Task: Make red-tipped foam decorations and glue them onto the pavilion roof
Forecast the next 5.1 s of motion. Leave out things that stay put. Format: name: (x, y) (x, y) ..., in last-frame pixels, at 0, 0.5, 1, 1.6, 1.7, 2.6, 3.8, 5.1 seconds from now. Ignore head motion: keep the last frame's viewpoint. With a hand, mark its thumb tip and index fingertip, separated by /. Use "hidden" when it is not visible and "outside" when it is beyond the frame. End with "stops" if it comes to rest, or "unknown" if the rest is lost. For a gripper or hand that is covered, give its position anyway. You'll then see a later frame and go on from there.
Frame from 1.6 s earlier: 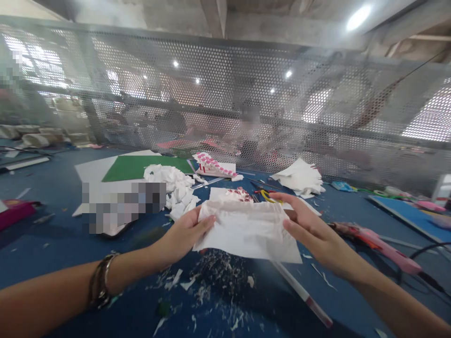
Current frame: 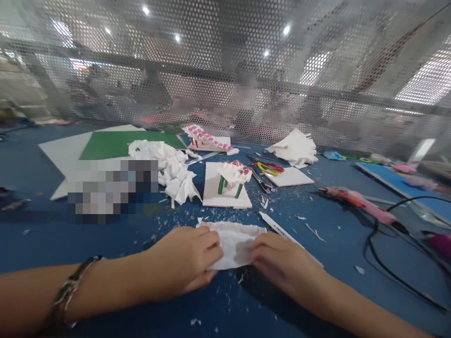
white tissue-like sheet: (233, 244) (232, 242) (232, 240) (229, 242) (228, 241) (227, 188) (241, 236) (240, 240)
white marker with red end: (289, 237) (289, 237) (289, 237) (289, 237) (289, 237) (306, 218) (312, 221) (312, 221)
left hand: (211, 269)/(211, 264) (213, 248)/(200, 258) (212, 245)/(197, 255) (199, 265)/(193, 256) (195, 260)/(193, 256) (224, 192)/(217, 200) (228, 267)/(222, 277) (221, 285)/(227, 271)
right hand: (254, 257)/(251, 268) (247, 251)/(251, 262) (246, 246)/(255, 257) (249, 265)/(250, 260) (254, 266)/(250, 260) (313, 218)/(309, 214) (239, 269)/(244, 274) (247, 269)/(244, 270)

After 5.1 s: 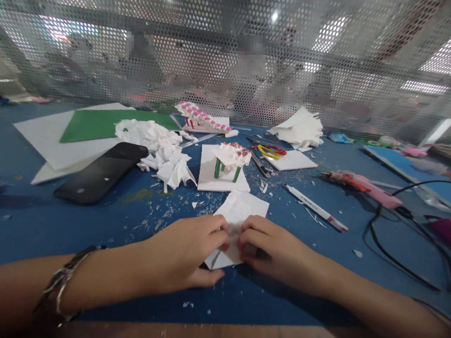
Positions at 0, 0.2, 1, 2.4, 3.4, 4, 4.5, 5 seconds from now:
left hand: (215, 270)/(221, 257) (211, 261)/(220, 256) (228, 257)/(222, 260) (234, 275)/(249, 275) (226, 286)/(239, 270) (228, 263)/(234, 272) (224, 256)/(216, 265) (226, 247)/(211, 253)
right hand: (243, 255)/(239, 255) (235, 278)/(233, 262) (243, 260)/(246, 262) (245, 255)/(251, 258) (249, 248)/(255, 253) (248, 259)/(245, 265) (236, 269)/(240, 267) (238, 255)/(242, 262)

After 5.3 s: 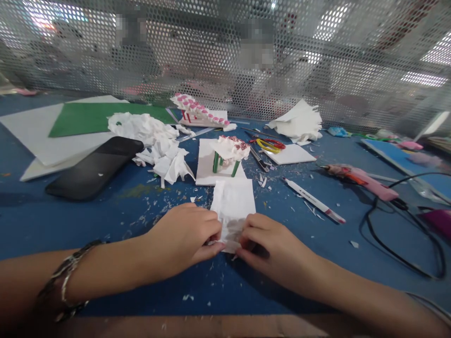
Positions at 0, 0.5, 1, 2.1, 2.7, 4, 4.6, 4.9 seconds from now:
white tissue-like sheet: (233, 214) (233, 214) (234, 214) (235, 212) (233, 208) (234, 212) (235, 200) (250, 178)
left hand: (221, 241)/(209, 244) (208, 241)/(210, 242) (215, 255)/(216, 250) (210, 239)/(210, 245) (226, 251)/(221, 248) (214, 243)/(221, 242) (231, 244)/(233, 237) (252, 197)/(242, 200)
right hand: (235, 251)/(242, 256) (242, 245)/(242, 251) (240, 254)/(241, 258) (244, 244)/(242, 252) (237, 245)/(239, 255) (244, 249)/(242, 253) (248, 234)/(243, 242) (255, 192)/(257, 198)

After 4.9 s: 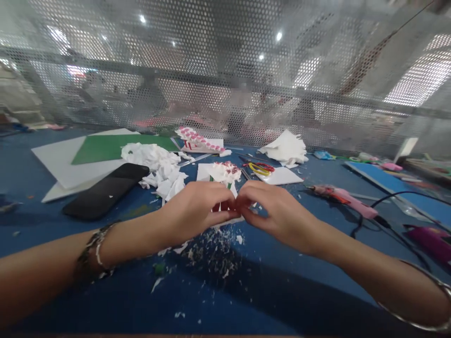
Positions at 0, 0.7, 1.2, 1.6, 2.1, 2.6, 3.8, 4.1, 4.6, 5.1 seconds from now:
white tissue-like sheet: (234, 197) (251, 172) (243, 195) (248, 187) (253, 192) (253, 185) (253, 190) (252, 183) (254, 187) (250, 190)
left hand: (236, 213)/(228, 216) (242, 154)/(238, 162) (245, 161)/(242, 170) (247, 155)/(242, 166) (248, 153)/(242, 166) (250, 157)/(245, 168) (252, 168)/(246, 174) (253, 165)/(252, 173) (251, 159)/(257, 171) (250, 167)/(253, 178)
right hand: (239, 209)/(240, 214) (257, 161)/(249, 156) (245, 168)/(240, 163) (248, 164)/(245, 158) (251, 165)/(248, 159) (257, 160)/(254, 163) (256, 164)/(258, 167) (256, 165)/(261, 169) (257, 160)/(260, 159) (256, 166)/(255, 160)

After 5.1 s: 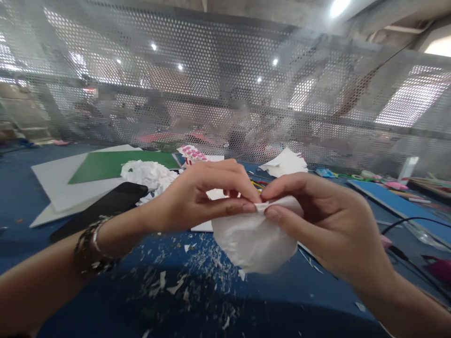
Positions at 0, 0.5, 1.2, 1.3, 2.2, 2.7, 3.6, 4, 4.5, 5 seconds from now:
white tissue-like sheet: (256, 236) (260, 243) (257, 253) (254, 243) (263, 226) (257, 218) (252, 214) (253, 220) (256, 217) (248, 224)
left hand: (255, 206)/(259, 222) (252, 210)/(260, 224) (276, 219)/(256, 213) (279, 218)/(259, 209) (261, 198)/(261, 201) (250, 188)/(255, 189) (254, 195)/(269, 195) (264, 204)/(273, 200) (253, 190)/(269, 194) (254, 190)/(266, 175)
right hand: (262, 207)/(261, 201) (255, 221)/(263, 223) (263, 215)/(268, 219) (262, 213)/(269, 217) (266, 200)/(268, 198) (265, 202)/(249, 203) (260, 197)/(255, 203) (263, 192)/(263, 203) (264, 189)/(266, 195) (260, 193)/(264, 198)

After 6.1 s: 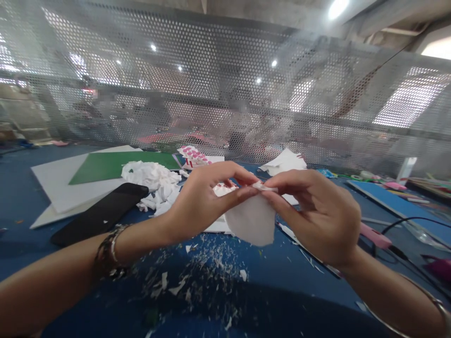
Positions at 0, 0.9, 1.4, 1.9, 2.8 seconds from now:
white tissue-like sheet: (251, 217) (251, 229) (255, 215) (253, 216) (256, 230)
left hand: (257, 187)/(261, 191) (256, 188)/(257, 193) (256, 189)/(259, 191) (250, 190)/(263, 196) (257, 189)/(271, 193)
right hand: (265, 192)/(266, 193) (262, 197)/(258, 202) (264, 191)/(257, 197) (260, 188)/(261, 198) (263, 189)/(271, 196)

